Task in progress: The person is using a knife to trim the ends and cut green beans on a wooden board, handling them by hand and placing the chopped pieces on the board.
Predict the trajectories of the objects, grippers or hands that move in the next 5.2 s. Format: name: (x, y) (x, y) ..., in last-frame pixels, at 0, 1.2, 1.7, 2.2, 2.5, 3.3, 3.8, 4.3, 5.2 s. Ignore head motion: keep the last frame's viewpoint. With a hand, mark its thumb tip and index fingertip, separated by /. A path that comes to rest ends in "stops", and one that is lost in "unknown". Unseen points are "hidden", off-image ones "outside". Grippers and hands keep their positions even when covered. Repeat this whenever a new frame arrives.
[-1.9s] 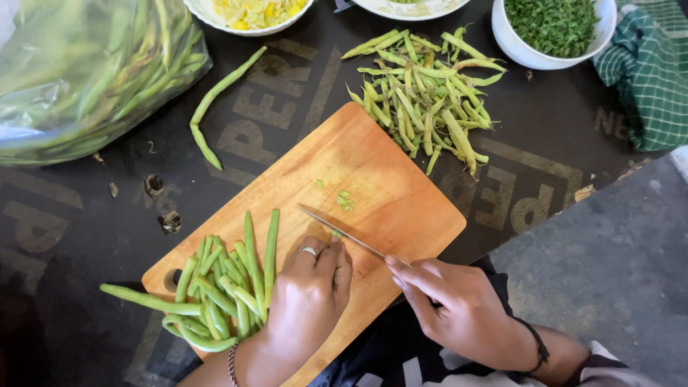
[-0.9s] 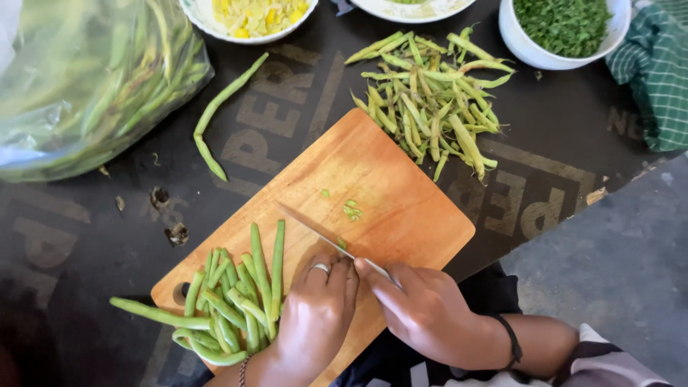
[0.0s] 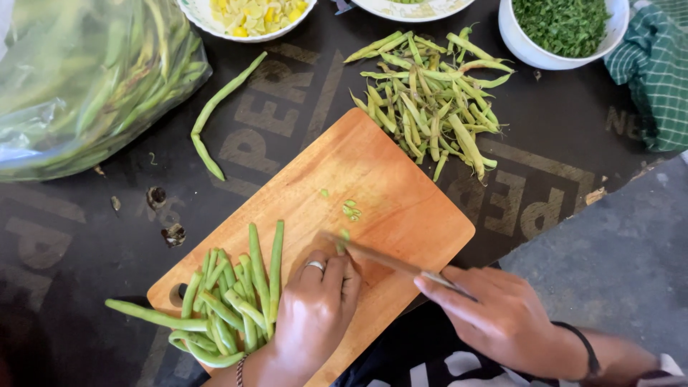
kitchen knife: (400, 266) (391, 267) (368, 260) (376, 264) (406, 260) (394, 265) (384, 261) (358, 248) (381, 233)
left hand: (349, 270)/(343, 265) (354, 264)/(346, 254) (347, 288)/(351, 255) (347, 282)/(349, 266) (349, 270)/(348, 256) (348, 264)/(346, 250) (347, 262)/(344, 254) (345, 265)/(343, 255) (351, 263)/(345, 244)
right hand: (447, 301)/(421, 272) (429, 300)/(415, 275) (411, 300)/(392, 267) (416, 298)/(397, 273) (438, 293)/(433, 276) (431, 299)/(420, 273) (425, 295)/(412, 270) (395, 278)/(383, 258) (415, 266)/(411, 251)

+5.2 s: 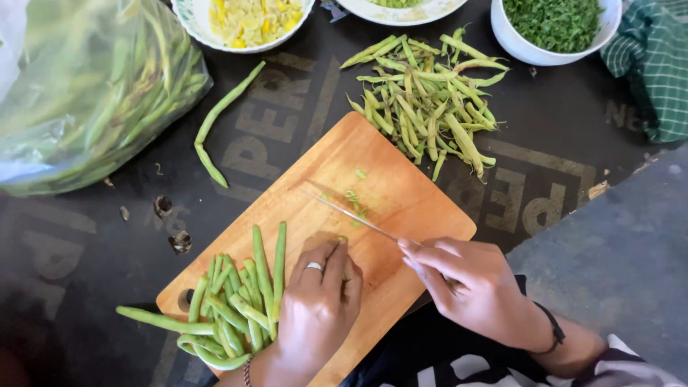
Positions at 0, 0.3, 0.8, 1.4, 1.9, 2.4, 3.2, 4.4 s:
kitchen knife: (377, 230) (377, 251) (366, 253) (367, 242) (369, 259) (348, 247) (370, 258) (372, 246)
left hand: (349, 261)/(343, 242) (351, 259)/(346, 246) (350, 264)/(344, 247) (345, 265)/(340, 250) (344, 266)/(338, 251) (342, 286)/(345, 256) (345, 266)/(343, 251) (347, 266)/(343, 249)
right hand: (412, 262)/(407, 247) (415, 282)/(404, 263) (413, 290)/(389, 259) (403, 277)/(388, 254) (408, 290)/(396, 269) (397, 286)/(370, 259) (410, 289)/(394, 270) (407, 282)/(397, 262)

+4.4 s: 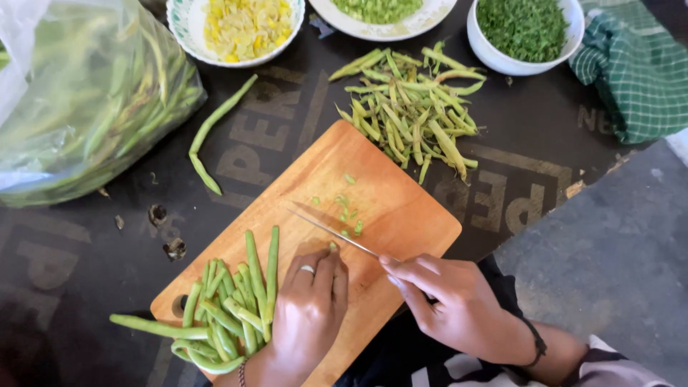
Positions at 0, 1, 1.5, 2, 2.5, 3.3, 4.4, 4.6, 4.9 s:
kitchen knife: (361, 247) (337, 246) (358, 257) (350, 257) (332, 250) (336, 233) (356, 235) (350, 258) (348, 258)
left hand: (339, 268)/(334, 252) (337, 275)/(337, 255) (334, 265)/(333, 255) (333, 271)/(335, 255) (337, 268)/(333, 262) (332, 269)/(327, 274) (334, 268)/(332, 271) stops
right hand: (397, 281)/(385, 262) (376, 279)/(359, 257) (396, 288)/(383, 269) (401, 304)/(372, 266) (379, 295)/(350, 260) (370, 265)/(359, 244) (387, 268)/(380, 248) (387, 289)/(374, 265) (387, 292)/(370, 267)

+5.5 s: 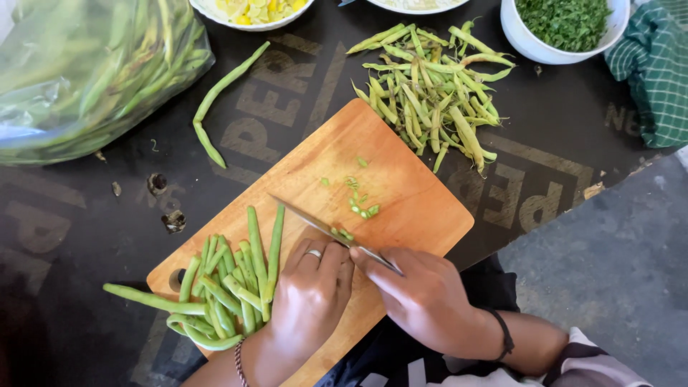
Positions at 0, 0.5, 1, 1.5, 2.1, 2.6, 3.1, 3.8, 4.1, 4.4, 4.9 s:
kitchen knife: (337, 236) (353, 241) (348, 240) (338, 240) (363, 241) (356, 240) (324, 227) (352, 239) (363, 242) (375, 244) (391, 263)
long bent green bean: (206, 101) (206, 101) (206, 101) (206, 101) (206, 101) (206, 101) (206, 101) (206, 101) (206, 101) (206, 101) (221, 88)
left hand: (345, 259)/(344, 256) (343, 254)/(338, 257) (345, 254)/(339, 262) (349, 254)/(336, 261) (343, 249)/(335, 258) (345, 254)/(340, 260) (345, 260)/(339, 260) (360, 245)/(333, 257) (334, 238)/(311, 253) (409, 156)/(399, 146) (264, 107)/(247, 115)
right hand: (384, 280)/(356, 247) (391, 277)/(377, 255) (385, 277)/(373, 253) (388, 285)/(360, 256) (398, 278)/(394, 261) (394, 278)/(383, 259) (364, 276)/(346, 240) (391, 269)/(374, 250) (400, 269)/(385, 251) (405, 273)/(393, 252) (423, 290)/(413, 273)

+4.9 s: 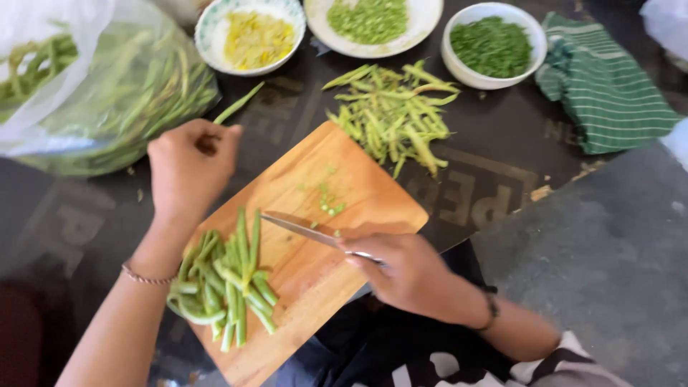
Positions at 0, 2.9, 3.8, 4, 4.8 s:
kitchen knife: (325, 239) (325, 208) (317, 201) (320, 190) (305, 226)
long bent green bean: (216, 123) hidden hidden (283, 296) (273, 306)
right hand: (351, 260)/(343, 247) (348, 227)/(344, 206) (340, 222)/(339, 195) (342, 221)/(341, 196) (334, 251)/(323, 230)

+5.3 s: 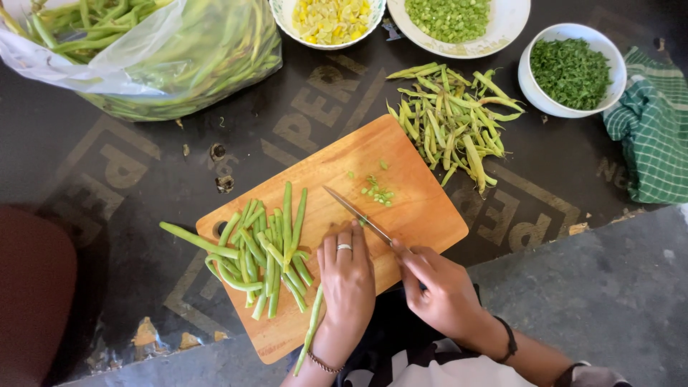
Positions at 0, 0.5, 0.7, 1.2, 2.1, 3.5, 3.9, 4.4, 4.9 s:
kitchen knife: (376, 231) (382, 224) (396, 200) (447, 135) (441, 149) (396, 229) (387, 220) (387, 226) (451, 242)
long bent green bean: (320, 295) (317, 307) (314, 320) (295, 275) (340, 239) (333, 275) (342, 278) (341, 278) (348, 276)
left hand: (361, 247)/(353, 221) (358, 240)/(349, 226) (359, 252)/(354, 235) (236, 320)/(216, 316) (359, 249)/(340, 223) (372, 248)/(364, 224) (375, 264)/(370, 224) (374, 256)/(366, 222) (399, 271)/(407, 243)
right hand: (405, 265)/(395, 241) (404, 255)/(403, 233) (395, 244)/(401, 227) (453, 173)/(459, 143) (453, 190)/(455, 141) (417, 254)/(408, 232) (414, 257)/(399, 226) (418, 266)/(401, 233) (483, 267)/(471, 252)

